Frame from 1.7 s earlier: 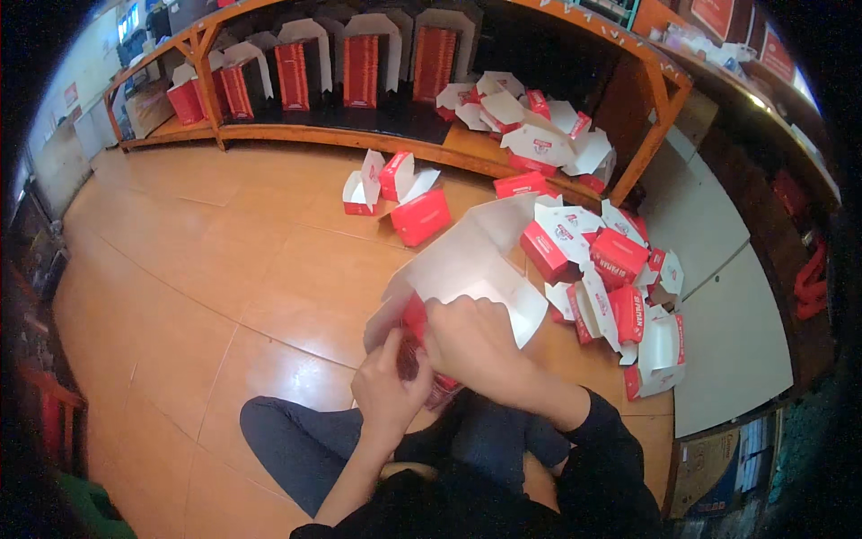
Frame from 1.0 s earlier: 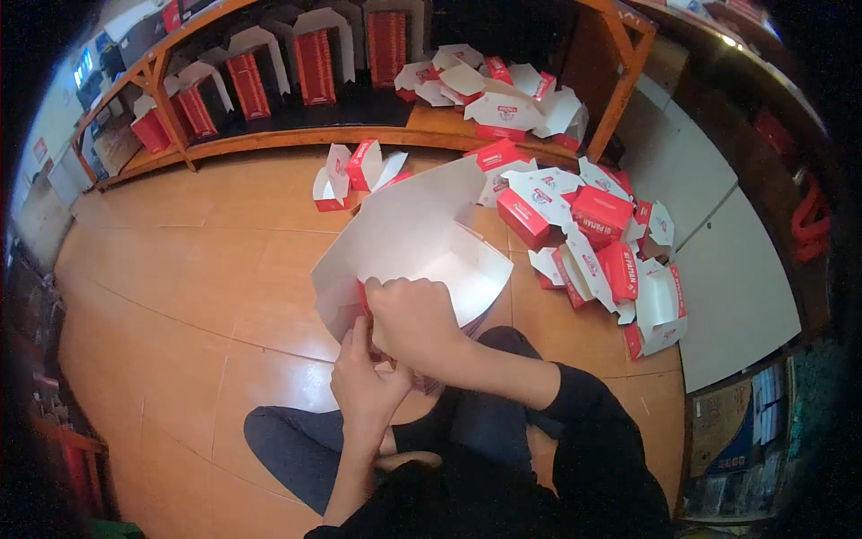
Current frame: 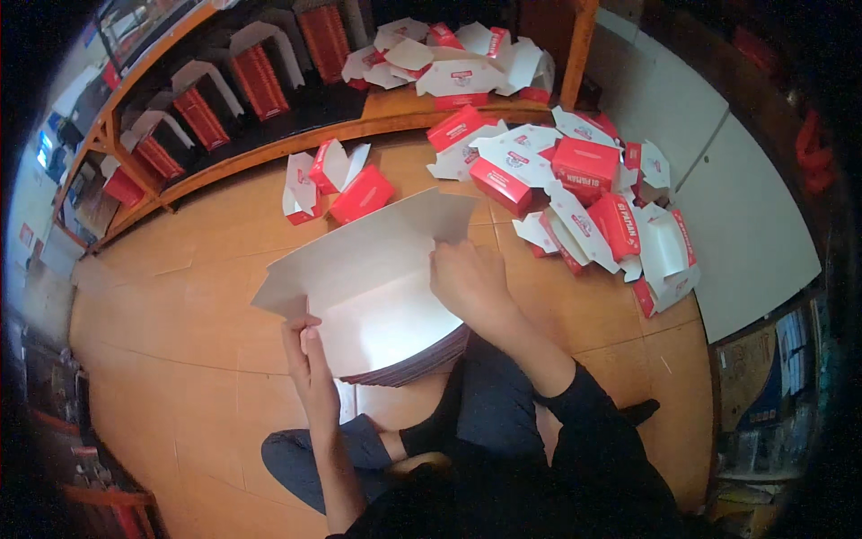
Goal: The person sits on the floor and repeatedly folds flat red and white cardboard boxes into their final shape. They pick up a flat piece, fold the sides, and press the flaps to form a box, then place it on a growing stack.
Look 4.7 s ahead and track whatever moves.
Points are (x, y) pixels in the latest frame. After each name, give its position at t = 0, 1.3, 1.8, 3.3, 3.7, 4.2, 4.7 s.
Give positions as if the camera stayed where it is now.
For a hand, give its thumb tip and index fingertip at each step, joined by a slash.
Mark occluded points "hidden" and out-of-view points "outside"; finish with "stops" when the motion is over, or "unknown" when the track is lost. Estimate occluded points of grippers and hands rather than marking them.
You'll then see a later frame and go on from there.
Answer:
stack of nested red and white boxes: (391, 330) (394, 328) (375, 360) (375, 365) (373, 348) (404, 338) (406, 337)
red and white cardboard box: (576, 229) (612, 225) (402, 283) (381, 303) (390, 291) (388, 294) (393, 302)
left hand: (311, 331)/(317, 324) (330, 331)/(327, 310) (345, 347)/(330, 328) (407, 366)/(342, 330) (373, 360)/(326, 318) (336, 330)/(316, 294) (325, 346)/(313, 327)
right hand: (434, 256)/(442, 261) (543, 222)/(530, 210) (454, 235)/(439, 216) (357, 329)/(355, 314) (434, 237)/(433, 216) (454, 243)/(447, 234) (472, 253)/(474, 256)

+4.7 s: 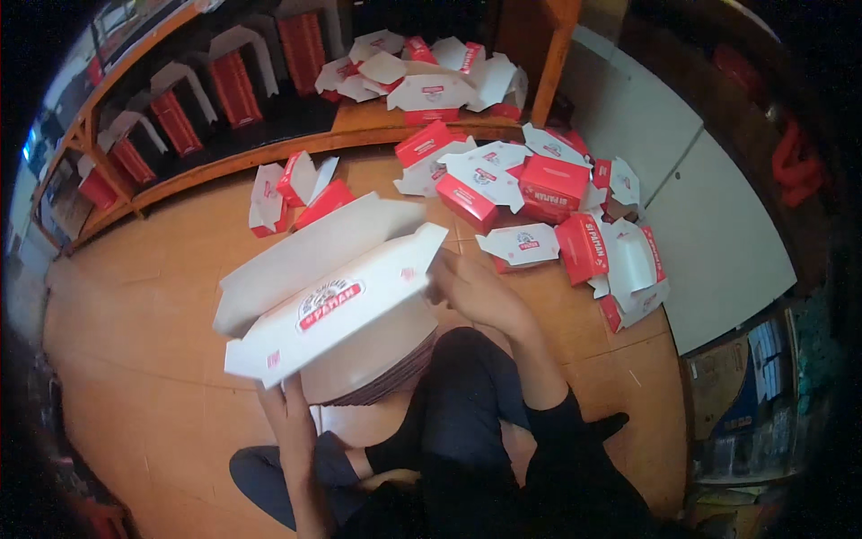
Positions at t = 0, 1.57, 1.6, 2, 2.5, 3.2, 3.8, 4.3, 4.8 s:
stack of nested red and white boxes: (366, 357) (344, 324) (346, 326) (337, 375) (340, 391) (349, 380) (362, 362) stops
red and white cardboard box: (353, 323) (337, 305) (339, 303) (271, 289) hidden hidden hidden hidden hidden
red and white cardboard box: (520, 247) (507, 222) (510, 217) (275, 380) (314, 311) (314, 320) (332, 299) (332, 312) (339, 316)
left hand: (286, 366)/(274, 346) (284, 360)/(258, 316) (285, 359)/(258, 313) (291, 352)/(265, 312) (301, 349)/(288, 335) (310, 366)/(267, 320) (270, 339)/(262, 297) (267, 332)/(259, 309) (261, 332)/(256, 306)
right hand: (434, 273)/(436, 275) (509, 213)/(513, 200) (513, 211)/(516, 197) (316, 394)/(307, 353) (297, 346)/(303, 336) (322, 304)/(331, 285) (402, 228)/(410, 229) (401, 238)/(408, 233) (396, 243)/(406, 250)

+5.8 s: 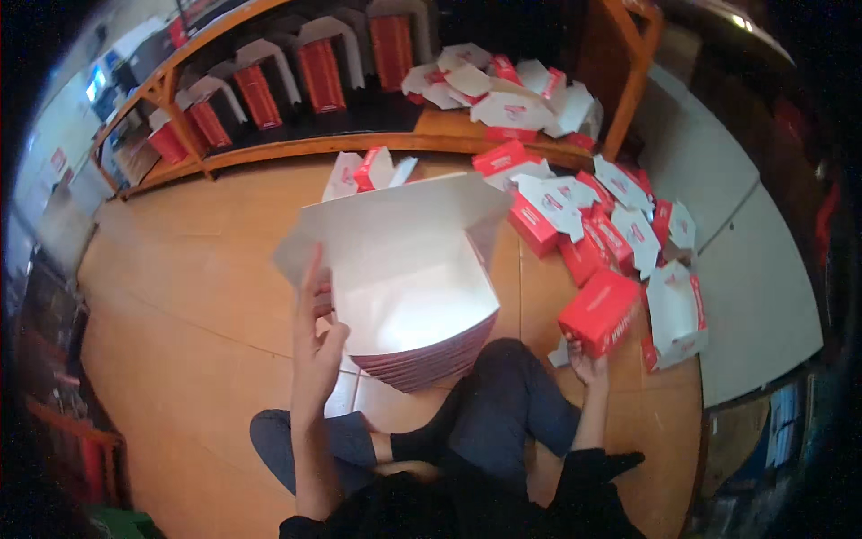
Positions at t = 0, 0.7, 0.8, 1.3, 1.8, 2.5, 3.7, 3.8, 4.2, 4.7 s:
stack of nested red and white boxes: (418, 330) (410, 344) (410, 344) (393, 362) (386, 364) (402, 340) (421, 324) (424, 325) (418, 322) (402, 319)
red and white cardboard box: (599, 313) (383, 263) (395, 261) (346, 279) (335, 295) (383, 266) (402, 262) stops
left hand: (340, 328)/(320, 255) (361, 316)/(349, 281) (362, 319)/(354, 291) (369, 340)/(346, 305) (377, 345)/(337, 296) (356, 314)/(344, 272) (338, 297)/(337, 266) (327, 311)/(330, 267) (340, 343)/(337, 297) (347, 363)/(340, 335)
right hand: (598, 329)/(577, 325) (486, 249)/(471, 236) (495, 248)/(480, 238) (347, 287)/(377, 276) (368, 293)/(369, 273) (473, 216)/(494, 210) (502, 224)/(494, 240) (514, 243)/(497, 247) (499, 286)/(477, 269) (493, 289)/(475, 268)

